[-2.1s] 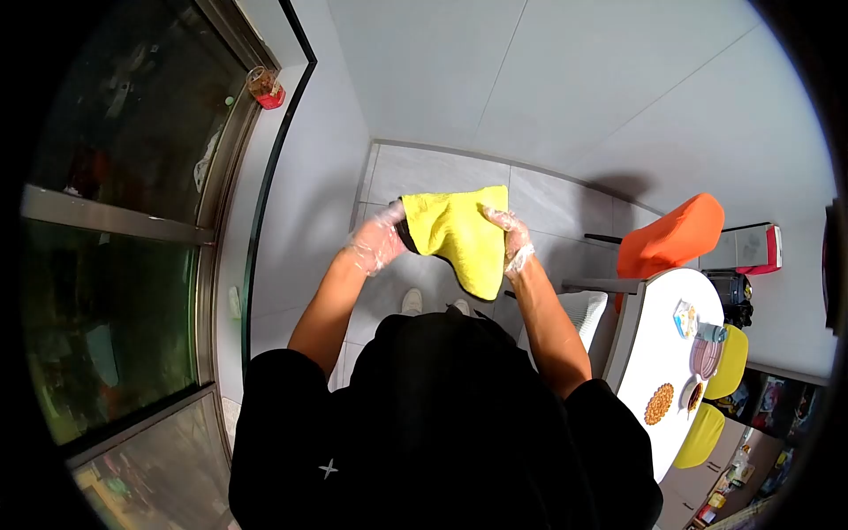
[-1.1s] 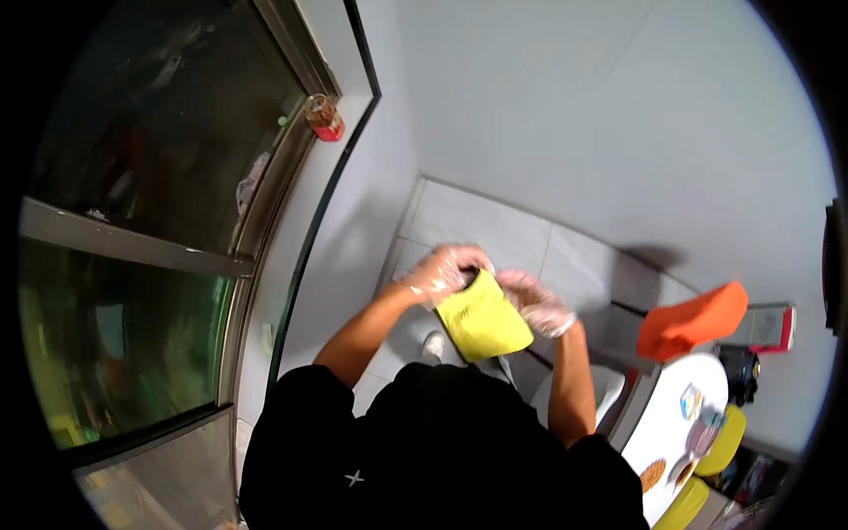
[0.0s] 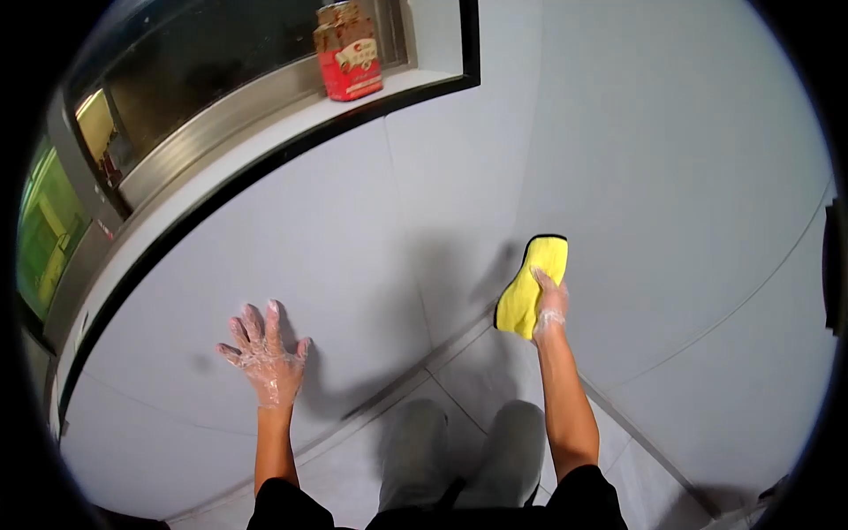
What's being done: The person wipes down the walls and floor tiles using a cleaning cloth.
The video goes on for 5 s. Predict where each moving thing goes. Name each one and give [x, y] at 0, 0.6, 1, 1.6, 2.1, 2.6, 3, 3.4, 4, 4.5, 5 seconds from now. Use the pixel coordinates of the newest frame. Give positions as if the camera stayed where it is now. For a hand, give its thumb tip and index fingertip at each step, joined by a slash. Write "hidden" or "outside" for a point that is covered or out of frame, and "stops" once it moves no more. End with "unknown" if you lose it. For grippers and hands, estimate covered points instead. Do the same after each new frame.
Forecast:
yellow cleaning cloth with black edging: [531, 286] [493, 139] [433, 151] [353, 312] [476, 168] [432, 150] [172, 362] [202, 304] [161, 320] [209, 356] [172, 341]
left hand: [302, 343]/[271, 307] [295, 365]/[269, 323] [293, 365]/[268, 322] [291, 368]/[261, 328] [291, 369]/[260, 327] [299, 472]/[268, 448] [327, 498]/[302, 486] [326, 499]/[309, 493] [290, 447]/[274, 438] [303, 454]/[287, 442] [302, 469]/[285, 453]
right hand: [535, 268]/[539, 266] [467, 130]/[488, 129] [429, 161]/[421, 130] [345, 323]/[335, 310] [432, 196]/[446, 176] [406, 163]/[430, 165] [194, 381]/[180, 372] [219, 335]/[224, 341] [166, 333]/[145, 325] [215, 365]/[192, 363] [187, 347]/[157, 348]

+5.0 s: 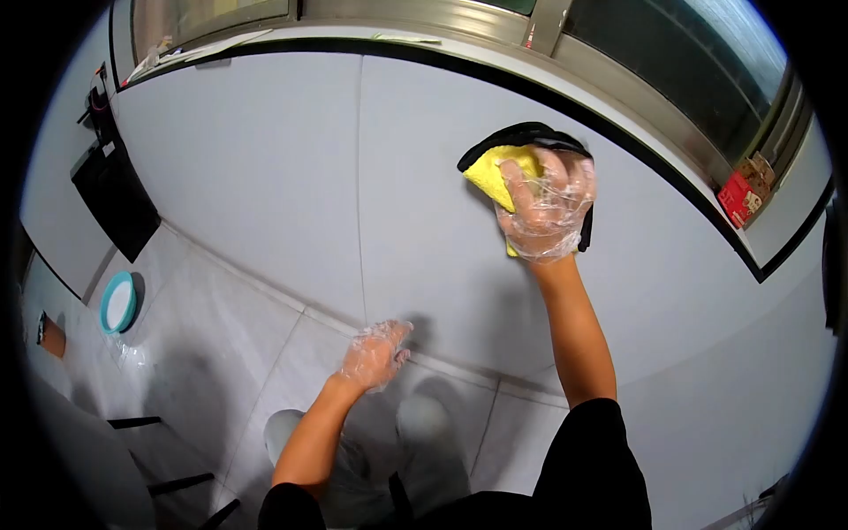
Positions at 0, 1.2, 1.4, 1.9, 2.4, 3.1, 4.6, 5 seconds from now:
yellow cleaning cloth with black edging: [523, 172] [490, 225] [526, 190] [678, 226] [630, 252] [390, 274] [359, 275] [412, 337]
left hand: [405, 353]/[406, 327] [388, 372]/[391, 346] [390, 376]/[394, 349] [400, 375]/[402, 349] [401, 381]/[403, 352] [394, 388]/[402, 369] [372, 404]/[377, 395] [383, 439]/[387, 437]
right hand: [515, 189]/[513, 159] [512, 210]/[489, 191] [521, 203]/[503, 182] [668, 208]/[685, 196] [609, 245]/[626, 229] [405, 264]/[403, 261] [371, 275]/[353, 264] [416, 335]/[409, 326]

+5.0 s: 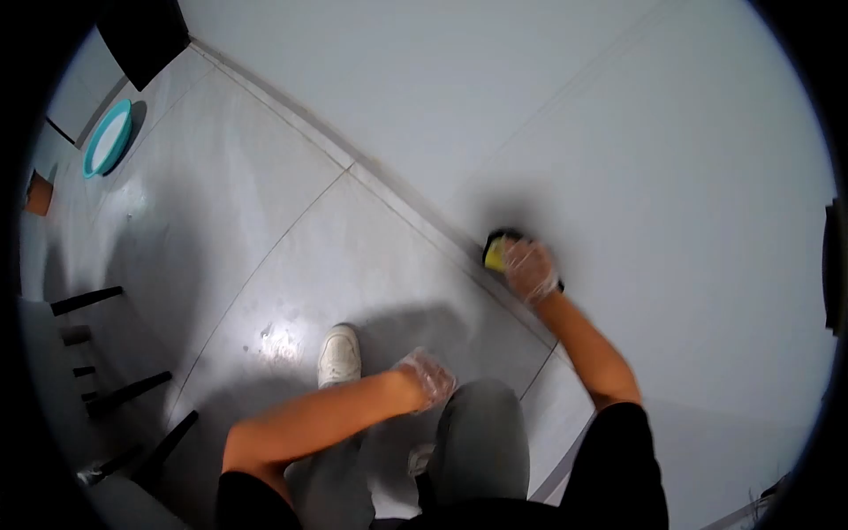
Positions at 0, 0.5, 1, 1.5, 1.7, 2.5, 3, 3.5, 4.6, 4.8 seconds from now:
yellow cleaning cloth with black edging: [509, 254] [483, 245] [476, 195] [687, 253] [540, 266] [613, 290] [588, 304] [529, 407] [553, 379] [514, 351]
left hand: [428, 395]/[432, 390] [447, 381]/[463, 366] [434, 375]/[448, 363] [445, 398]/[457, 382] [426, 400]/[440, 379] [418, 343]/[432, 341] [436, 368]/[450, 360] [426, 353]/[446, 344] [446, 361]/[485, 351] [448, 359]/[486, 350]
right hand: [515, 255]/[512, 238] [487, 236]/[482, 219] [489, 205]/[478, 184] [659, 250]/[676, 236] [558, 277]/[567, 267] [603, 287]/[628, 291] [579, 298]/[599, 306] [536, 400]/[541, 403] [546, 374]/[559, 375] [519, 354]/[529, 349]

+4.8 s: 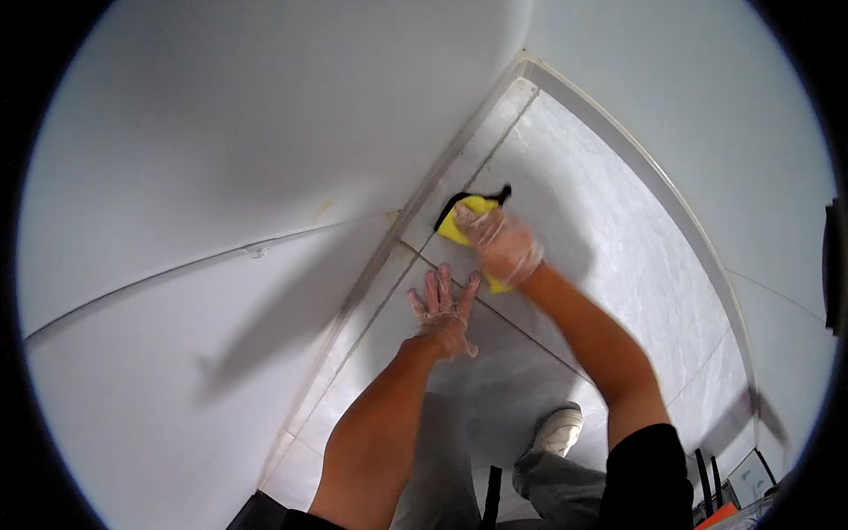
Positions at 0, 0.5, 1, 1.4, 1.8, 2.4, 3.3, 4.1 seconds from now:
yellow cleaning cloth with black edging: [473, 227] [490, 219] [440, 243] [621, 212] [585, 177] [703, 309] [700, 293] [671, 257]
left hand: [473, 352]/[470, 275] [471, 352]/[469, 275] [462, 357]/[471, 299] [472, 349]/[472, 276] [474, 349]/[467, 277] [483, 355]/[475, 276] [486, 365]/[485, 281] [484, 368]/[488, 284]
right hand: [480, 217]/[473, 190] [503, 230]/[483, 200] [437, 252]/[426, 223] [614, 239]/[626, 194] [554, 187]/[586, 156] [686, 312]/[708, 299] [690, 300]/[706, 281] [659, 276]/[666, 253]

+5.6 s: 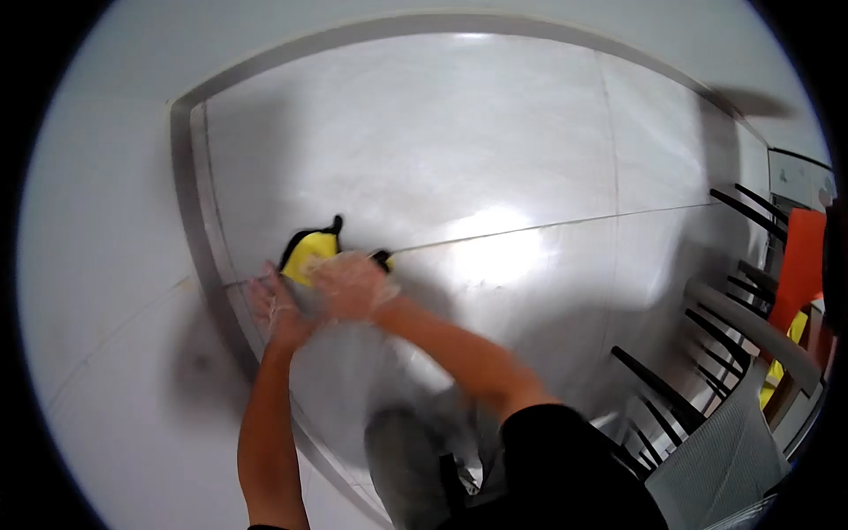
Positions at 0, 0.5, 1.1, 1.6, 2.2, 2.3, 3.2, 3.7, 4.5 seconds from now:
yellow cleaning cloth with black edging: [321, 256] [593, 215] [397, 249] [332, 277] [437, 274] [434, 276] [220, 258] [247, 314] [436, 256]
left hand: [330, 319]/[262, 267] [326, 324]/[257, 269] [326, 322]/[258, 269] [326, 321]/[259, 268] [343, 349]/[276, 311] [362, 376]/[304, 328] [360, 386]/[323, 331] [361, 387]/[334, 332] [366, 384]/[329, 327]
right hand: [338, 279]/[323, 252] [581, 203]/[599, 210] [391, 269]/[389, 256] [324, 295]/[325, 279] [424, 291]/[426, 269] [422, 292]/[424, 269] [226, 275]/[212, 270] [255, 324]/[246, 320] [419, 259]/[413, 240]

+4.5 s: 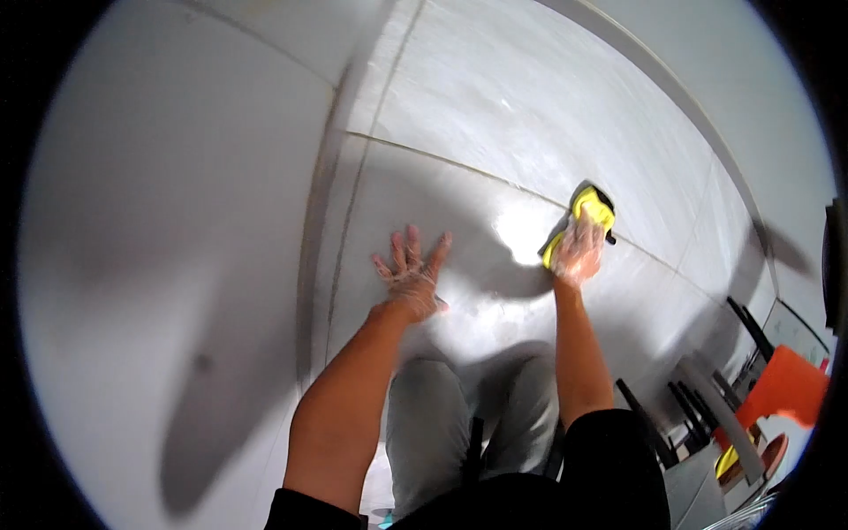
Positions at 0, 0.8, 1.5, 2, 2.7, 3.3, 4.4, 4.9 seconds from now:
yellow cleaning cloth with black edging: [586, 223] [608, 190] [601, 196] [537, 316] [505, 341] [448, 352] [333, 286] [436, 245]
left hand: [446, 312]/[444, 236] [442, 323]/[429, 251] [440, 318]/[437, 243] [432, 313]/[429, 252] [416, 391]/[396, 331] [411, 389]/[394, 332] [414, 384]/[398, 336] [419, 385]/[396, 330]
right hand: [566, 218]/[576, 201] [588, 192]/[602, 177] [587, 207]/[604, 190] [522, 332]/[537, 317] [523, 343]/[523, 334] [455, 366]/[455, 343] [342, 300]/[325, 282] [444, 266]/[436, 243]

